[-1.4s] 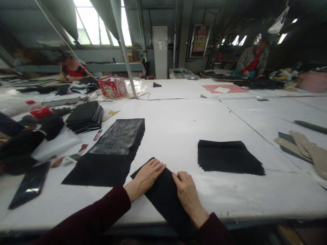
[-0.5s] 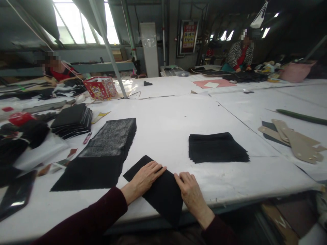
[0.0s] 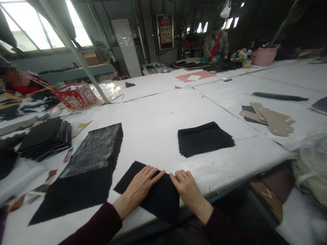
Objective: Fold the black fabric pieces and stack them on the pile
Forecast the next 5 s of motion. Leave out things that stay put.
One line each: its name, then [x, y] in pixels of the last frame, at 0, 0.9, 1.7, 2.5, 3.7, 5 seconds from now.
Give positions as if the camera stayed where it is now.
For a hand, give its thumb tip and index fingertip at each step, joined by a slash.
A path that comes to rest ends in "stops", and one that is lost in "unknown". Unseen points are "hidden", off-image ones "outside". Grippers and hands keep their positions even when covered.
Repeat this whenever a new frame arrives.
black fabric piece: [156, 194] [160, 190] [155, 189] [201, 161] [204, 137] [187, 140]
black fabric piece: [74, 194] [74, 194] [74, 194] [74, 194] [74, 194] [86, 189]
left hand: [152, 180]/[165, 171] [156, 183]/[173, 174] [145, 175]/[155, 169] [184, 155]/[186, 156] [117, 165]/[117, 166] [79, 174]/[84, 176]
right hand: [175, 182]/[170, 174] [180, 183]/[175, 175] [187, 185]/[178, 177] [208, 147]/[201, 148] [199, 139]/[197, 133] [107, 174]/[101, 176]

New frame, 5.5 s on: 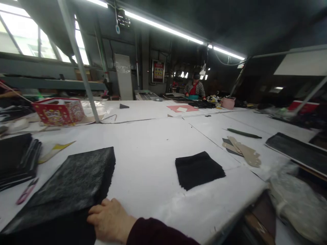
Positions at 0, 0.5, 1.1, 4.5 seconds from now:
black fabric piece: [59, 231] outside outside [174, 227]
left hand: [111, 203]/[113, 208] outside outside unknown
right hand: [91, 228]/[92, 227] [89, 223]/[81, 225] [90, 224]/[82, 222] [184, 214]/[182, 203]

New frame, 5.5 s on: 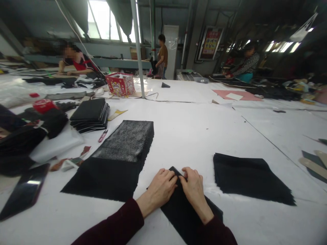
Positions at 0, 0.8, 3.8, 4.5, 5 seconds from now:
black fabric piece: [181, 211] [184, 205] [179, 201] [181, 206] [183, 209]
left hand: [176, 186]/[177, 182] [174, 179]/[178, 171] [176, 175]/[180, 168] [173, 175]/[180, 168] [172, 179]/[183, 172]
right hand: [183, 176]/[182, 173] [181, 180]/[176, 172] [182, 176]/[180, 176] [185, 179]/[180, 174] [190, 184]/[183, 177]

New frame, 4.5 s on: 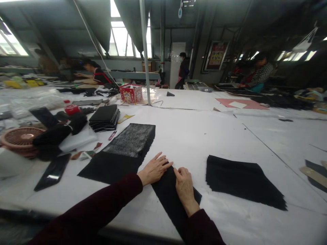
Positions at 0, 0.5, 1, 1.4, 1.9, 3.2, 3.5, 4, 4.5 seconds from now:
left hand: [167, 170]/[173, 164] [166, 173]/[176, 167] [168, 174]/[180, 171] [171, 177]/[182, 174] [173, 180]/[186, 177] [179, 187]/[193, 184] [179, 188]/[194, 186] [180, 188]/[194, 186] [175, 184]/[183, 177]
right hand: [178, 174]/[173, 169] [181, 178]/[176, 173] [185, 182]/[181, 178] [188, 186]/[184, 181] [192, 191]/[187, 186] [198, 200]/[193, 194] [201, 202]/[195, 195] [206, 200]/[198, 186] [193, 197]/[187, 183]

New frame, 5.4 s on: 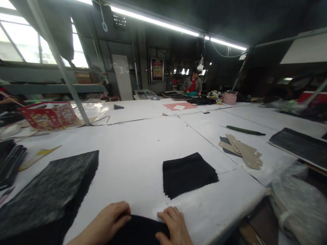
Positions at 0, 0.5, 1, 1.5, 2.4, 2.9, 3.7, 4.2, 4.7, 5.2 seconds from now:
black fabric piece: [138, 231] [189, 182] [189, 173] stops
left hand: [130, 216]/[129, 220] [172, 166]/[172, 169] [101, 198]/[98, 202] [35, 239]/[44, 239] unknown
right hand: [163, 236]/[157, 217] [199, 161]/[198, 162] unknown

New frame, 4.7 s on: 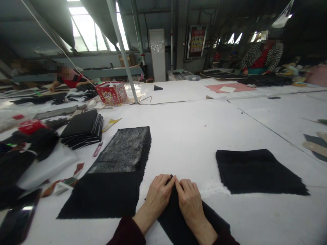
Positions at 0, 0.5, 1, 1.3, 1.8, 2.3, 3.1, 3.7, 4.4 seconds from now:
black fabric piece: [181, 218] [179, 216] [179, 217] [179, 218] [183, 230] [187, 233] [196, 240] [201, 242] [206, 244]
left hand: [171, 185]/[178, 177] [171, 185]/[176, 177] [171, 184]/[175, 177] [169, 182]/[172, 172] [171, 189]/[179, 180] [169, 188]/[180, 177] [177, 196]/[188, 187] [182, 202]/[199, 196] [191, 208]/[208, 205]
right hand: [180, 188]/[174, 180] [180, 187]/[174, 181] [179, 187]/[175, 183] [179, 187]/[175, 182] [184, 191]/[178, 184] [186, 191]/[180, 185] [201, 205]/[194, 197] [213, 216]/[205, 207] [223, 225]/[214, 215]

